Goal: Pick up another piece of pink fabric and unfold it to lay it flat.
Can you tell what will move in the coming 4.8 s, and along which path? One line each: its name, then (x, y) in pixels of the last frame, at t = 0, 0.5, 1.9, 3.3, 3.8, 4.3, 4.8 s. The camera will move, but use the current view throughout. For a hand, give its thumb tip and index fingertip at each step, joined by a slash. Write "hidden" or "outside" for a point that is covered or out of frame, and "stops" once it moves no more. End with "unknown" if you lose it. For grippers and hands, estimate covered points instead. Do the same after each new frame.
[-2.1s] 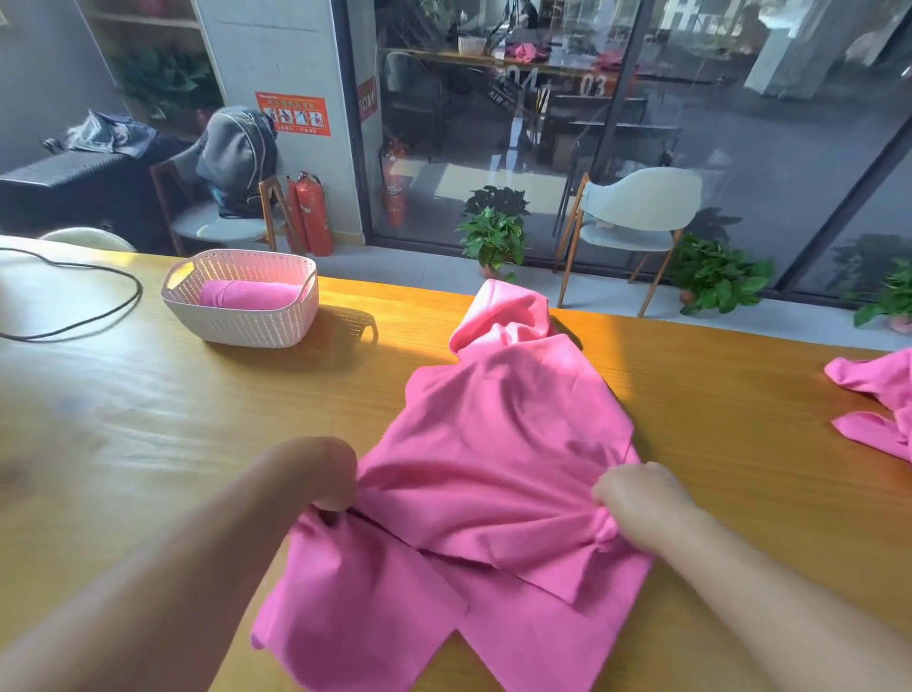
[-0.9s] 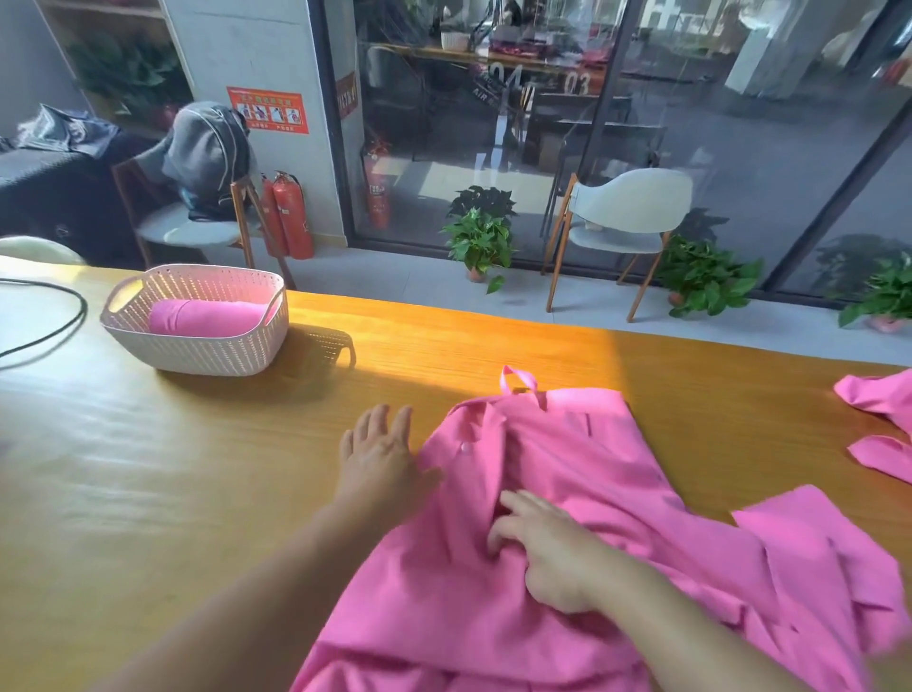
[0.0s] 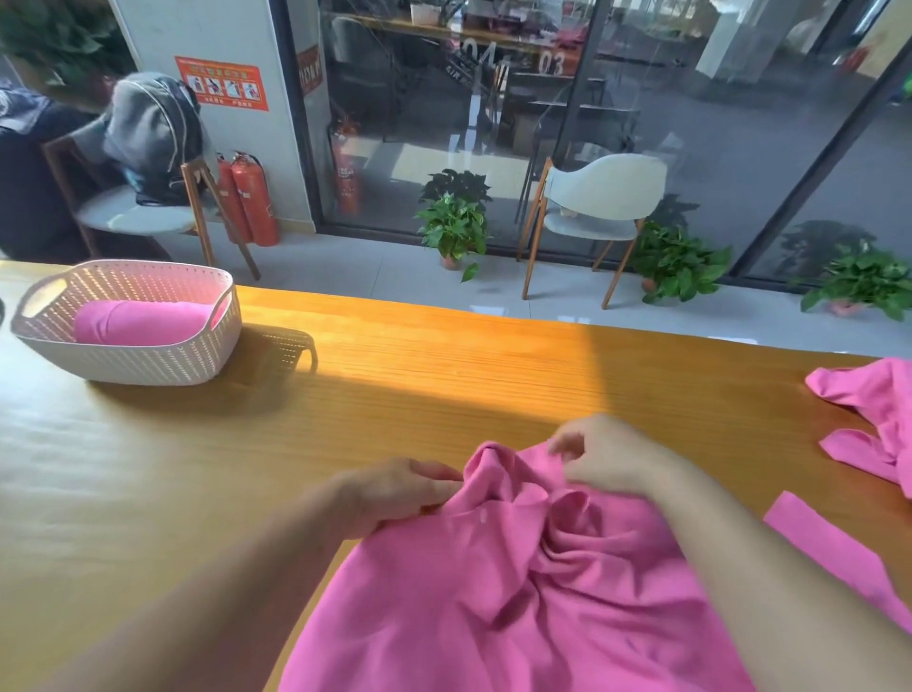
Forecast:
pink fabric garment: (520, 578) (503, 550) (481, 575) (518, 445) (538, 256) (579, 416) (515, 525)
left hand: (471, 493)/(477, 492) (438, 439)/(405, 436) (397, 519)/(358, 512) (493, 337)/(486, 344) (468, 166)/(455, 219) (426, 304)/(437, 327) (367, 552)/(384, 590)
right hand: (571, 478)/(542, 466) (631, 423)/(623, 414) (514, 463)/(523, 463) (526, 329)/(541, 335) (588, 216)/(589, 215) (635, 352)/(611, 349) (607, 549)/(578, 544)

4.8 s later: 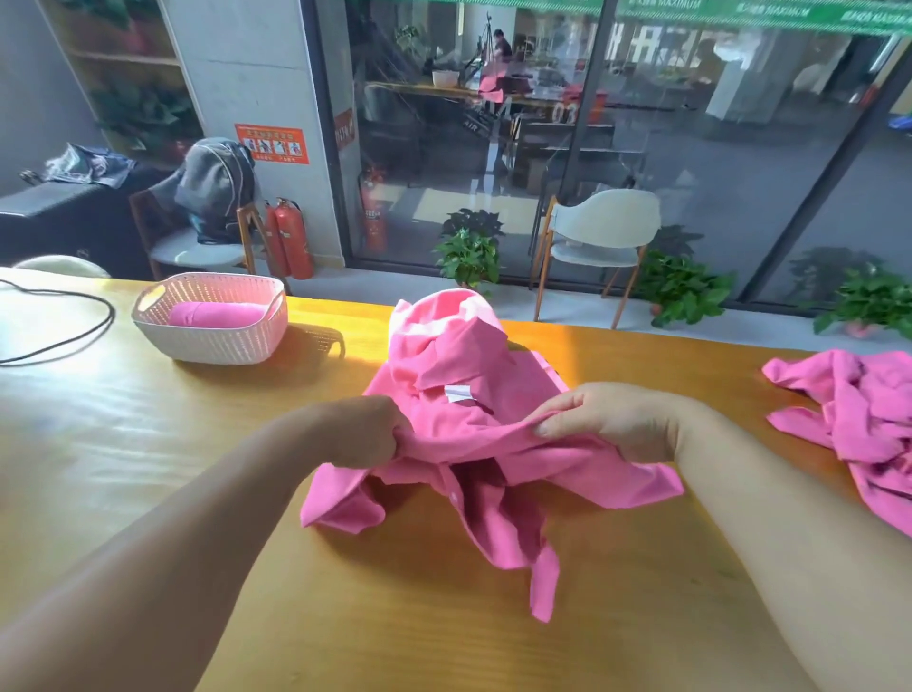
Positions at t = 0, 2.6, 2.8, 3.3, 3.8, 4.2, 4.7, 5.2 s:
pink fabric garment: (477, 428) (452, 450) (442, 480) (392, 491) (442, 506) (446, 506) (451, 478) (465, 504)
left hand: (376, 444)/(386, 462) (313, 363)/(324, 400) (363, 426)/(344, 439) (248, 505)/(232, 499) (343, 426)/(331, 403) (349, 401)/(302, 384) (394, 504)/(411, 509) (432, 444)/(442, 442)
right hand: (537, 438)/(520, 440) (409, 514)/(407, 518) (483, 398)/(502, 375) (440, 399)/(449, 359) (360, 600)/(333, 574) (374, 510)/(373, 515) (470, 444)/(469, 451) (501, 448)/(516, 419)

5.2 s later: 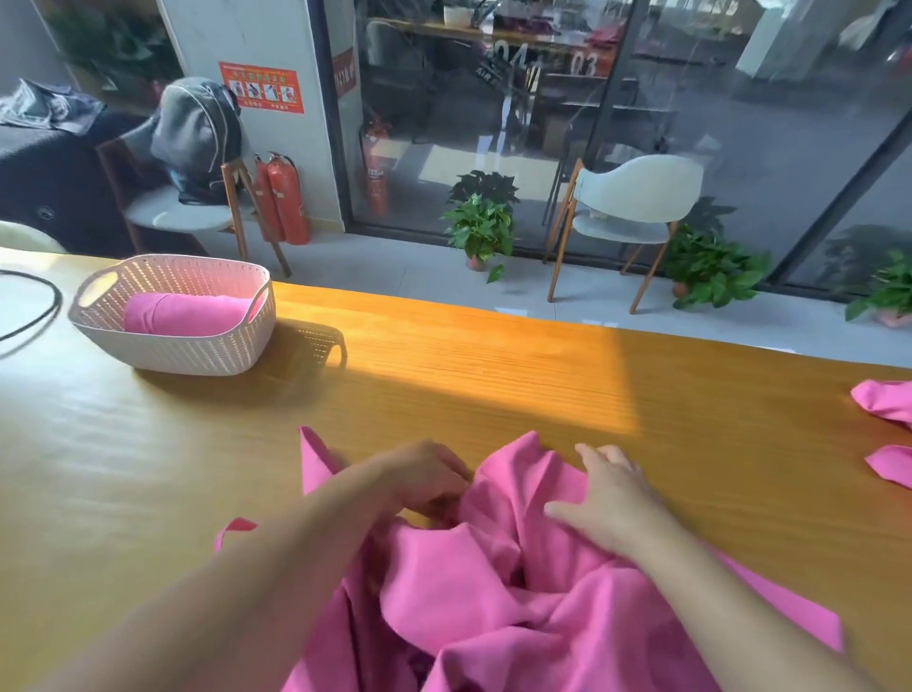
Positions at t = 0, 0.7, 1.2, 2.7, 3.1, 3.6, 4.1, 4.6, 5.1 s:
pink fabric garment: (506, 585) (477, 528) (450, 489) (507, 487) (507, 511) (520, 514) (509, 506) (500, 500) (524, 500)
left hand: (461, 498)/(474, 495) (492, 397)/(455, 386) (375, 276)/(371, 231) (423, 414)/(387, 374) (360, 419)/(339, 422) (410, 503)/(352, 517) (366, 436)/(357, 445) (300, 411)/(307, 366) (328, 587)/(315, 592)
right hand: (549, 504)/(564, 460) (622, 388)/(629, 393) (540, 432)/(538, 424) (573, 428)/(590, 401) (453, 444)/(462, 401) (608, 363)/(619, 344) (560, 410)/(564, 401) (534, 485)/(519, 472) (585, 443)/(567, 431)

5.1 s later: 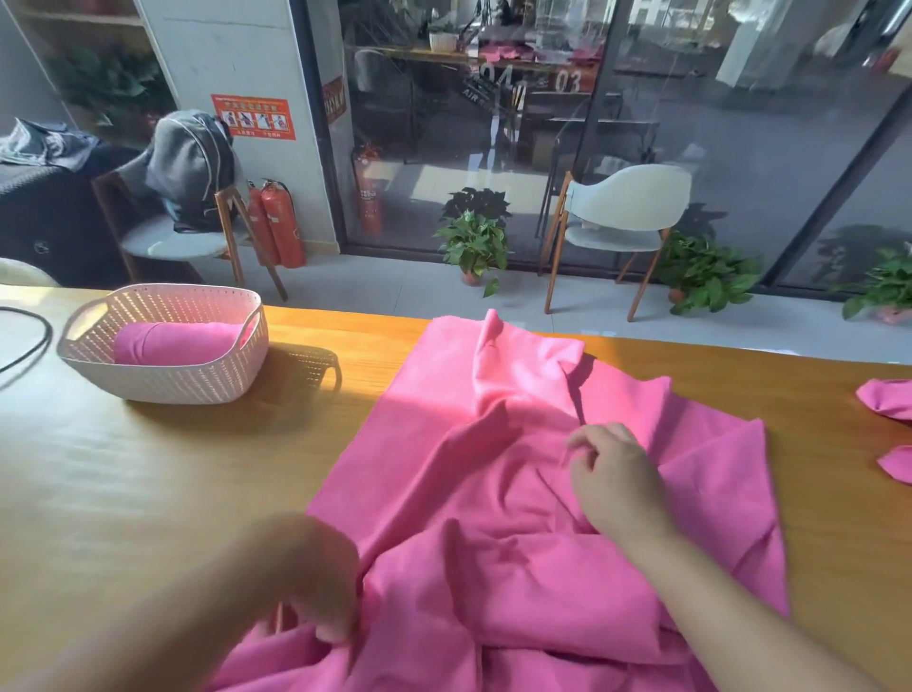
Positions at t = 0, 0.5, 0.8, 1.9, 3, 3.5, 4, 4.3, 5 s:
pink fabric garment: (527, 521) (538, 506) (512, 514) (558, 496) (609, 476) (581, 433) (515, 466) (514, 505) (558, 556)
left hand: (325, 623)/(313, 628) (470, 438)/(438, 398) (408, 421)/(400, 410) (550, 464)/(534, 409) (627, 329)/(634, 339) (495, 196)/(492, 164) (391, 233)/(388, 200) (413, 383)/(369, 349) (482, 540)/(469, 486)
right hand: (587, 457)/(569, 445) (575, 457)/(602, 423) (564, 441)/(576, 403) (779, 463)/(775, 463) (753, 443)/(750, 468) (800, 323)/(774, 326) (660, 450)/(656, 432) (657, 469)/(671, 432) (711, 476)/(721, 456)

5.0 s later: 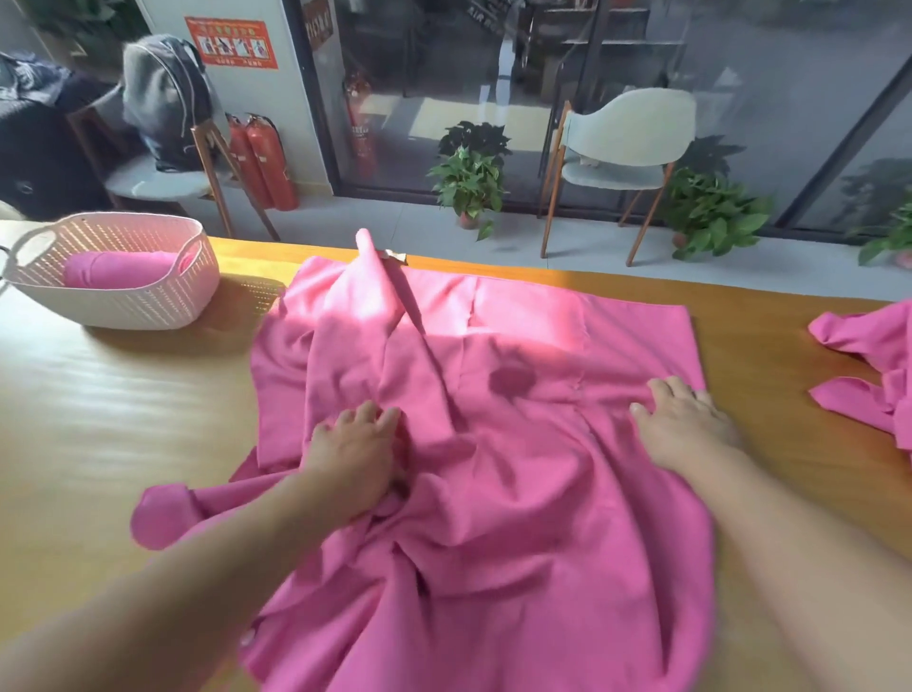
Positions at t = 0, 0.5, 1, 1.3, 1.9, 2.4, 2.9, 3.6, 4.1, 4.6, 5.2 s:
pink fabric garment: (477, 471) (475, 461) (489, 480) (465, 533) (497, 550) (515, 496) (506, 487) (430, 447) (402, 430) (396, 409) (394, 410)
left hand: (399, 453)/(395, 406) (556, 542)/(534, 513) (423, 600)/(431, 611) outside (429, 529)/(383, 451) (450, 486)/(402, 414) (399, 430)/(377, 415) (267, 427)/(267, 426) (269, 345)/(258, 350) (295, 407)/(305, 406) (288, 319)/(282, 321)
right hand: (635, 402)/(652, 384) (699, 489)/(697, 474) (745, 606)/(734, 594) (636, 555)/(640, 494) (740, 635)/(721, 617) (648, 484)/(688, 447) (611, 401)/(603, 404) (422, 311)/(426, 315) (394, 310)/(394, 303) (349, 319)/(325, 276) (346, 340)/(340, 329)

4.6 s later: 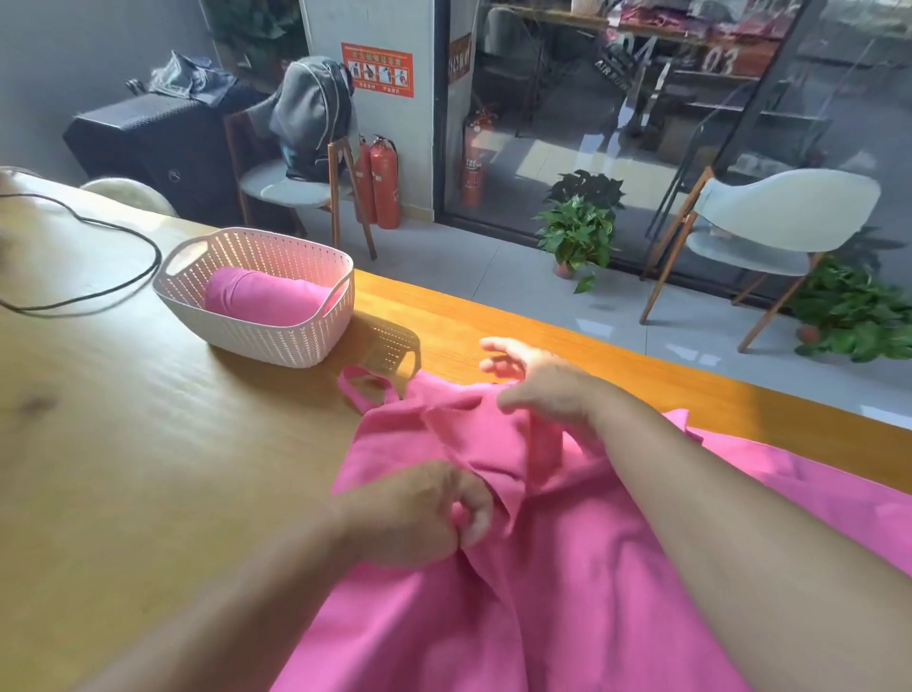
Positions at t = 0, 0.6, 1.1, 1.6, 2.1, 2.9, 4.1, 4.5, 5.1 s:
pink fabric garment: (563, 556) (543, 540) (481, 514) (462, 505) (458, 497) (449, 476) (466, 505) (428, 514) (441, 505)
left hand: (440, 525)/(467, 544) (418, 380)/(409, 378) (398, 339)/(400, 375) (396, 459)/(375, 466) (364, 361)/(364, 360) (408, 322)/(408, 314) (406, 420)/(385, 439) (342, 430)/(311, 467) (330, 493)/(297, 517)
right hand: (500, 405)/(477, 345) (506, 443)/(505, 430) (442, 372)/(456, 378) (428, 401)/(425, 393) (416, 368)/(409, 363) (406, 310)/(406, 319) (410, 309)/(410, 313) (425, 327)/(419, 331) (440, 315)/(438, 317)

